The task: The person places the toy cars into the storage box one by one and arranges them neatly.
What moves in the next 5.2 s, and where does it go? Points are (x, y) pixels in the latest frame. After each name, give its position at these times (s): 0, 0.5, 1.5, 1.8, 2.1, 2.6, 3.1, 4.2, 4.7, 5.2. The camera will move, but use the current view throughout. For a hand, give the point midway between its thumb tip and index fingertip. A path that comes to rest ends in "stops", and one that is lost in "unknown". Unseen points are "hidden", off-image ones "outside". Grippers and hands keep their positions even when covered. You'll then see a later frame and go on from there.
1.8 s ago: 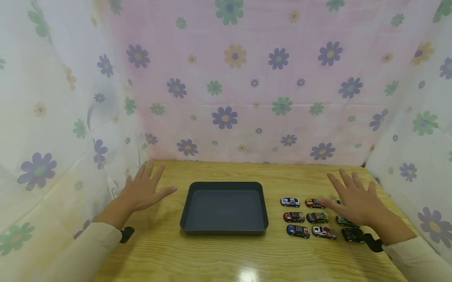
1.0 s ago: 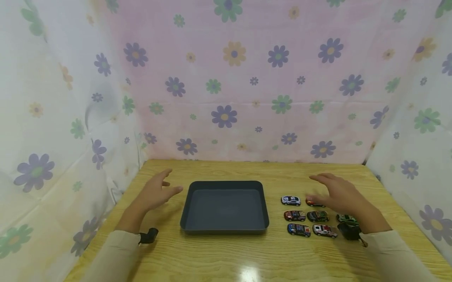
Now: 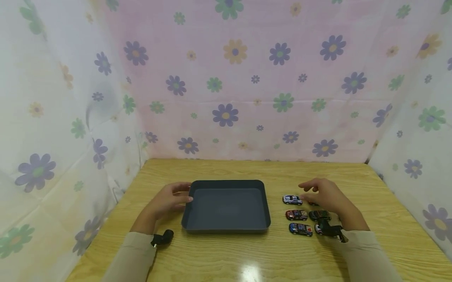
dark gray rectangular tray: (226, 206) (230, 207) (232, 208) (232, 207) (232, 207) (232, 207) (232, 207) (232, 208) (236, 210) (236, 210)
white and blue toy car: (292, 200) (292, 200) (293, 199) (292, 196) (290, 194) (287, 191) (283, 189) (264, 187) (254, 188) (245, 192)
right hand: (294, 191) (290, 196) (289, 200) (289, 197) (287, 195) (285, 193) (281, 191) (261, 189) (251, 189) (243, 193)

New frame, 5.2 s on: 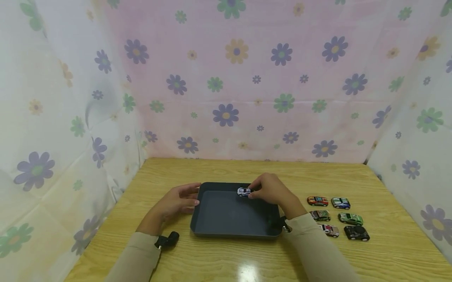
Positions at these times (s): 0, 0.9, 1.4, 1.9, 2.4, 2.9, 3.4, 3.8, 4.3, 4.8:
white and blue toy car: (246, 192) (231, 195) (223, 195) (216, 196) stops
right hand: (243, 193) (228, 198) (220, 197) (213, 198) (212, 198) (213, 195) (220, 189) (233, 186) (258, 188) (283, 195)

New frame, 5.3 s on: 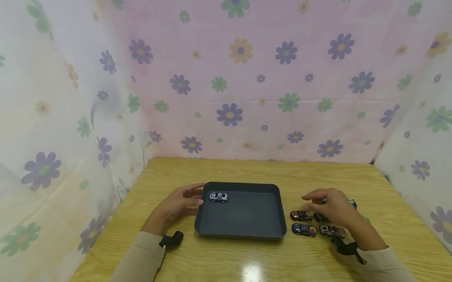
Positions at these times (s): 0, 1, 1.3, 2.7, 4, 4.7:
red and black toy car: (302, 215) (301, 215) (301, 215) (292, 201) (262, 198) (248, 198)
right hand: (298, 202) (297, 215) (297, 215) (289, 201) (259, 199) (245, 198)

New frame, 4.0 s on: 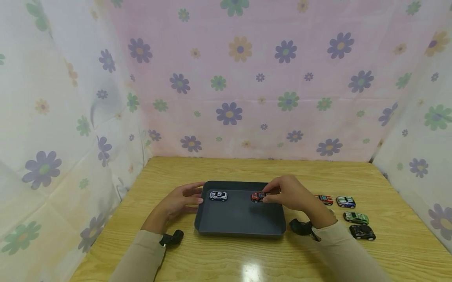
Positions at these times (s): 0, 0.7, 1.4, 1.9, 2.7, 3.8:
red and black toy car: (261, 197) (248, 198) (236, 202) (229, 205) (220, 207) (218, 207)
right hand: (258, 198) (244, 198) (232, 202) (226, 205) (218, 208) (215, 207)

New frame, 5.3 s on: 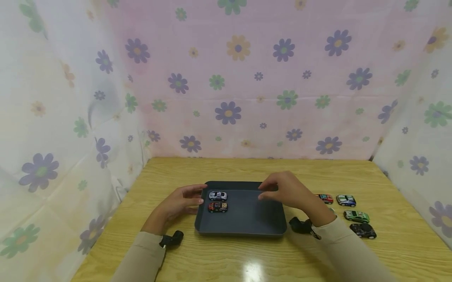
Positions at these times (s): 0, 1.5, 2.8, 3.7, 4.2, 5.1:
blue and black toy car with orange rear: (305, 227) (305, 227) (304, 221) (302, 220) (302, 216) (289, 204)
right hand: (254, 195) (304, 208) (303, 220) (300, 220) (301, 216) (288, 206)

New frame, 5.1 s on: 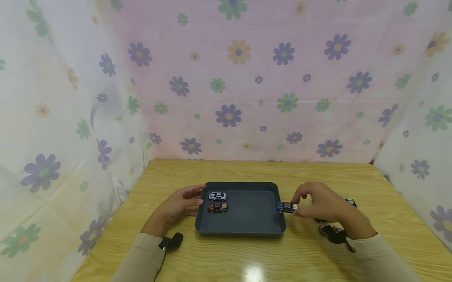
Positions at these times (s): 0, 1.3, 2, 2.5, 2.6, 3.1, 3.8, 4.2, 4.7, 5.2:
blue and black toy car with orange rear: (288, 208) (254, 205) (236, 211) (230, 213) (228, 215) (223, 219) (219, 220) stops
right hand: (288, 209) (254, 206) (236, 211) (229, 215) (227, 215) (223, 220) (220, 220) (220, 220) (223, 215) (238, 201)

